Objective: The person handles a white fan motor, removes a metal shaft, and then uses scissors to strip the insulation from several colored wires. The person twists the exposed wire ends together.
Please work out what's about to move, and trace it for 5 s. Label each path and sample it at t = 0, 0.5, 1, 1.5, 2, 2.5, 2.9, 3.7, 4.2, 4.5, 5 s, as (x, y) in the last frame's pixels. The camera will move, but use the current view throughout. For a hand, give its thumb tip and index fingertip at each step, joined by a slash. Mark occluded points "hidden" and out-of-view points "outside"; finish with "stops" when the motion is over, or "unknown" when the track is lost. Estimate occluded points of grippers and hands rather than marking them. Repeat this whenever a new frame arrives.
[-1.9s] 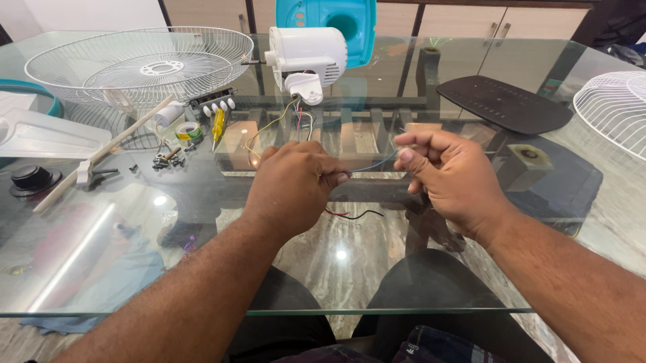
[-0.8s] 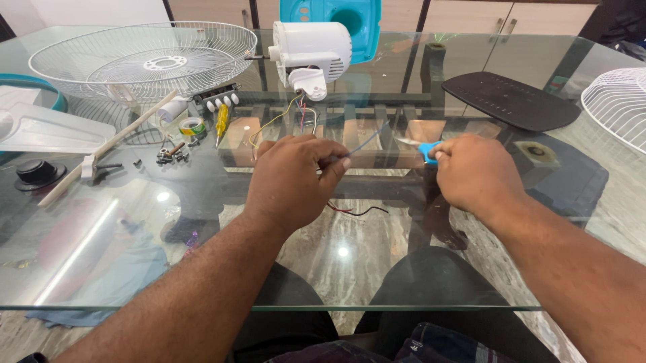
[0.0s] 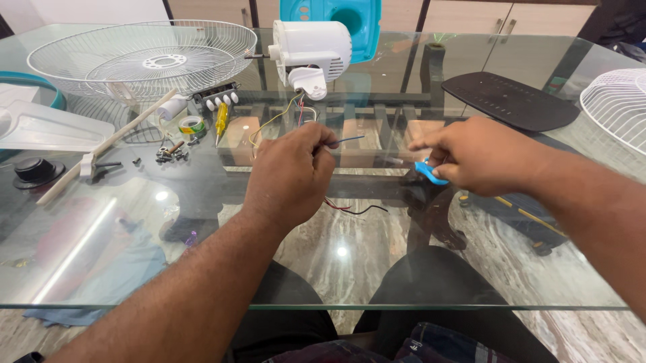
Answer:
blue-handled scissors: (417, 167) (403, 138) (376, 160) (370, 173) stops
blue motor wire: (337, 141) (343, 128) (340, 130) (348, 137) (348, 141) stops
left hand: (327, 148)/(331, 142) (337, 134)/(341, 133) (335, 137)/(338, 138) (344, 144)/(344, 141) (343, 148)/(343, 141) (344, 145)/(342, 145) (345, 146)/(341, 147) (349, 152)/(347, 150) (345, 152)/(344, 153) (346, 154)/(343, 156) (347, 147)/(342, 151)
right hand: (437, 176)/(412, 152) (393, 154)/(384, 142) (375, 172)/(364, 175) (368, 192)/(358, 184) (368, 197)/(362, 188) (368, 199)/(362, 190) (369, 201)/(364, 194) (369, 202)/(366, 199) (367, 202)/(364, 196) (367, 200)/(368, 201) (369, 200)/(364, 193)

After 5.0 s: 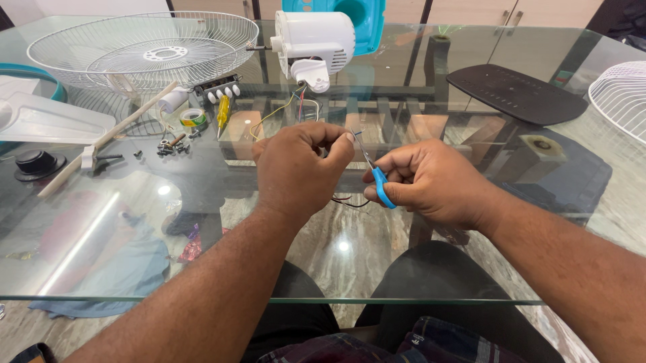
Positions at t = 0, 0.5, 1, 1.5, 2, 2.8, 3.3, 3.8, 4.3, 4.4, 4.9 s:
blue-handled scissors: (374, 170) (376, 170) (376, 170) (376, 170) (377, 171) (433, 159) (414, 160) stops
blue motor wire: (354, 134) (355, 135) (353, 136) (354, 136) (354, 137) (354, 137) (360, 152) (367, 160) (368, 162) (369, 163) (364, 151)
left hand: (350, 139)/(346, 143) (352, 143)/(349, 145) (352, 145)/(349, 146) (350, 147)/(348, 147) (350, 147)/(347, 148) (354, 143)/(351, 147) (357, 159)/(353, 161) (363, 167)/(360, 165) (365, 167)/(364, 166) (363, 168)/(360, 171) (359, 159)/(351, 164)
right hand: (373, 193)/(367, 186) (370, 193)/(369, 192) (370, 193)/(368, 190) (372, 193)/(370, 191) (369, 193)/(369, 193) (446, 171)/(451, 164) (425, 156)/(417, 138) (377, 166)/(375, 160) (377, 166)/(377, 163) (377, 167)/(378, 163) (395, 151)/(396, 151)

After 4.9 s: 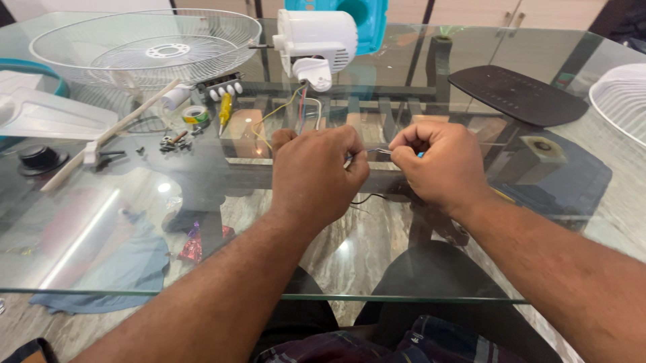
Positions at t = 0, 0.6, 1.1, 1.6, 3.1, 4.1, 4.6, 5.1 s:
blue-handled scissors: (416, 155) (414, 159) (420, 158) (391, 152) (374, 161) stops
blue motor wire: (365, 151) (353, 148) (352, 150) (346, 138) (339, 130) (351, 137) stops
left hand: (360, 159)/(353, 164) (350, 154)/(349, 155) (349, 157)/(346, 159) (345, 144)/(342, 144) (338, 134)/(333, 135) (350, 142)/(346, 143) stops
right hand: (397, 151)/(398, 151) (418, 159)/(409, 153) (434, 173)/(424, 151) (399, 166)/(383, 160) (377, 175)/(366, 177) (373, 183)/(366, 186) (372, 187)/(367, 189) (371, 187)/(369, 190)

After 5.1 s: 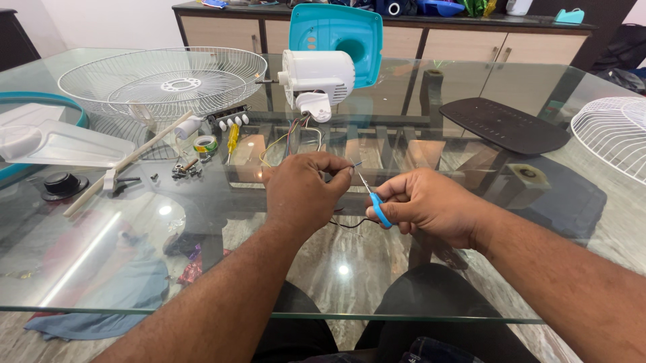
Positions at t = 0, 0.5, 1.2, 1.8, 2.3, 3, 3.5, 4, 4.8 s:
blue-handled scissors: (372, 195) (372, 195) (372, 193) (373, 196) (372, 195) (375, 191) (374, 191) (387, 181) (375, 194)
blue motor wire: (352, 166) (351, 167) (353, 163) (352, 167) (352, 166) (351, 165) (349, 168) (319, 170) (353, 168)
left hand: (349, 174)/(347, 173) (349, 172)/(345, 177) (349, 167)/(347, 172) (348, 171)/(347, 175) (349, 174)/(346, 177) (347, 172)/(344, 176) (348, 172)/(340, 176) (325, 164)/(316, 168) (352, 175)/(349, 176)
right hand: (371, 213)/(369, 216) (370, 213)/(370, 215) (369, 212)/(370, 213) (370, 214)/(371, 216) (371, 213)/(373, 216) (372, 207)/(370, 211) (369, 207)/(372, 211) (378, 191)/(381, 198) (368, 210)/(374, 217)

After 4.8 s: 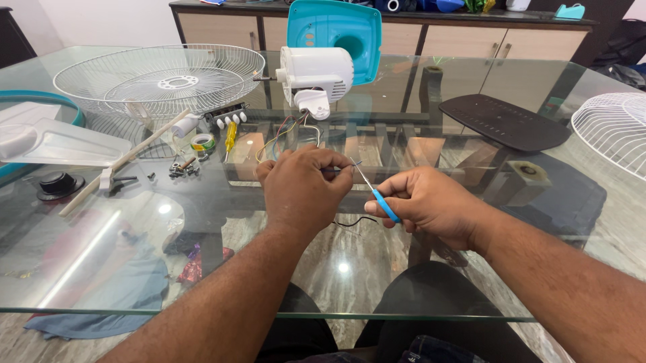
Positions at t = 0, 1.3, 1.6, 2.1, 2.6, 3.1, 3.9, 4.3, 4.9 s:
left hand: (351, 172)/(348, 173) (350, 171)/(349, 171) (351, 172)/(349, 172) (348, 171)/(347, 172) (348, 172)/(341, 176) (346, 176)/(332, 183) (349, 172)/(341, 174) (347, 169)/(345, 171) (350, 171)/(348, 176)

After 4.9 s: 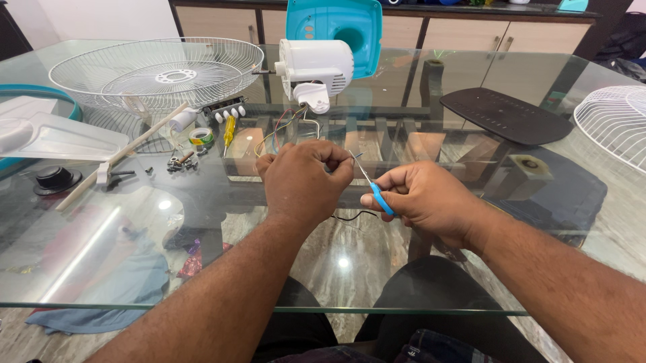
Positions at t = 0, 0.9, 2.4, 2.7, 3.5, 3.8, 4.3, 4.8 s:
blue-handled scissors: (372, 186) (371, 187) (369, 186) (368, 184) (386, 169) (374, 183) stops
blue motor wire: (353, 157) (352, 162) (346, 159) (346, 159) (336, 154) (348, 152) (352, 155) (353, 156)
left hand: (349, 165)/(346, 170) (352, 168)/(345, 172) (349, 166)/(334, 175) (348, 166)/(332, 173) (334, 160)/(327, 165) (344, 159)/(340, 162) (350, 163)/(343, 169) (351, 163)/(341, 171)
right hand: (364, 201)/(369, 206) (363, 201)/(370, 208) (366, 201)/(367, 200) (366, 200)/(369, 198) (373, 180)/(380, 180) (361, 200)/(369, 199) stops

